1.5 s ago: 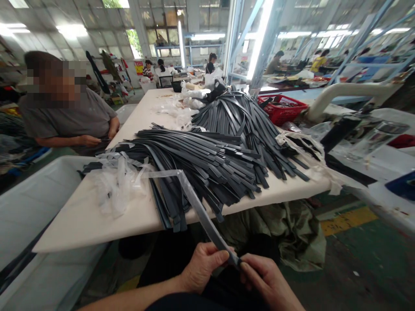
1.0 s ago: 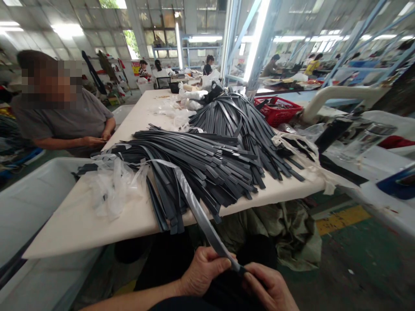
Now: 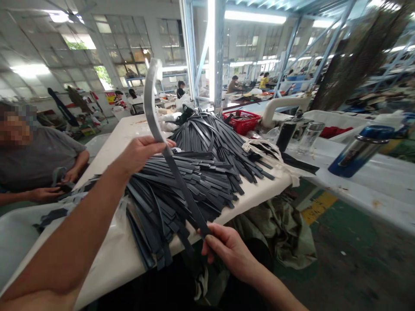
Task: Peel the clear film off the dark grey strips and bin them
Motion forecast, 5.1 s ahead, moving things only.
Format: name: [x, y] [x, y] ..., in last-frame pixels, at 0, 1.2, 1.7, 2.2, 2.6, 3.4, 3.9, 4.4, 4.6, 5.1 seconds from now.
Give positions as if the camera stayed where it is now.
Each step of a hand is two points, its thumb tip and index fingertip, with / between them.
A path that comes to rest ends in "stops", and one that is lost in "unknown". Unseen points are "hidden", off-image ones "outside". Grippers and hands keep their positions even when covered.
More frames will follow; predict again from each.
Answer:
dark grey strip in clear film: [183, 186] [203, 230] [189, 228] [200, 261] [193, 243] [193, 227] [196, 238] [215, 245] [209, 248] [210, 249]
left hand: [159, 145]/[168, 147] [204, 234]/[210, 227] [145, 175]/[146, 171] [142, 187]/[145, 179] [135, 174]/[139, 168] [172, 184]/[179, 181] [193, 215]/[198, 215] [214, 231]/[217, 233] [219, 249]/[221, 253] [217, 285]/[224, 265]
right hand: [204, 236]/[202, 243] [214, 258]/[216, 274] unknown

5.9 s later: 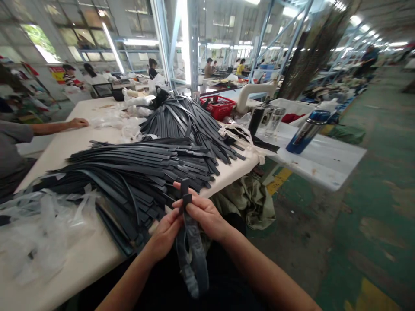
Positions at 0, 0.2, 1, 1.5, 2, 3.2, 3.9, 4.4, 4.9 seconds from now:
dark grey strip in clear film: [196, 263] [196, 264] [176, 279] hidden hidden hidden hidden hidden hidden
dark grey strip: hidden hidden hidden hidden hidden hidden hidden [191, 237] [168, 203]
clear plastic film sleeve: hidden hidden hidden hidden hidden hidden [80, 204] [166, 206] [143, 187]
left hand: [187, 215]/[193, 214] [182, 215]/[193, 208] [159, 279]/[162, 270] unknown
right hand: [187, 204]/[174, 207] [184, 193]/[172, 194] [221, 179]/[216, 177] unknown

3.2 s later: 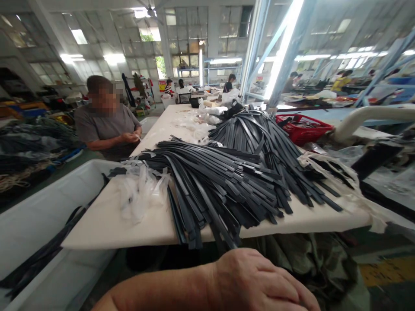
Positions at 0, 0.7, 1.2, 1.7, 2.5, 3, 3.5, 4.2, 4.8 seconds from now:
dark grey strip: hidden hidden [261, 278] [238, 221] [241, 216] [269, 236] [242, 253] [252, 277] [241, 266]
clear plastic film sleeve: hidden [161, 182] [230, 222] [217, 193] [210, 212] [213, 205] [216, 202] [207, 206] [209, 205]
left hand: outside [163, 197]/[164, 200] [205, 217]/[209, 223] [204, 198]/[201, 202] [239, 265]/[239, 264] [227, 228]/[222, 230] [229, 219]/[227, 223] [232, 238]/[232, 237] [240, 255]/[245, 258]

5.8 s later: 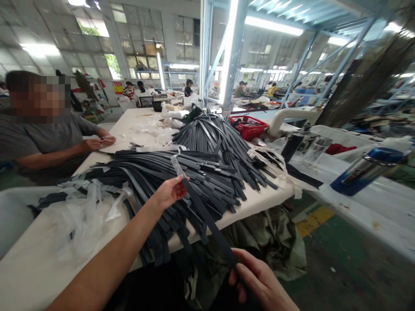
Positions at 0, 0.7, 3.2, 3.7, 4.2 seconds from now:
dark grey strip: [211, 223] [210, 246] [217, 239] [213, 246] [220, 305]
clear plastic film sleeve: [177, 166] [191, 193] [206, 208] [206, 235] [213, 295]
left hand: [184, 177]/[188, 180] [203, 223]/[206, 226] [237, 276]/[236, 293] [174, 166]/[181, 161] [196, 206]/[198, 199]
right hand: [233, 261]/[223, 258] [217, 267]/[221, 288] unknown

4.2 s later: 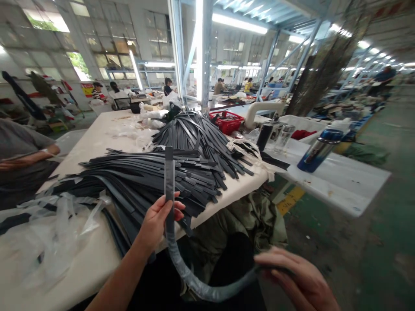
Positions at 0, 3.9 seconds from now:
dark grey strip: [198, 285] outside
left hand: [173, 201]/[177, 194] outside
right hand: [274, 272]/[260, 263] [71, 216]/[55, 218]

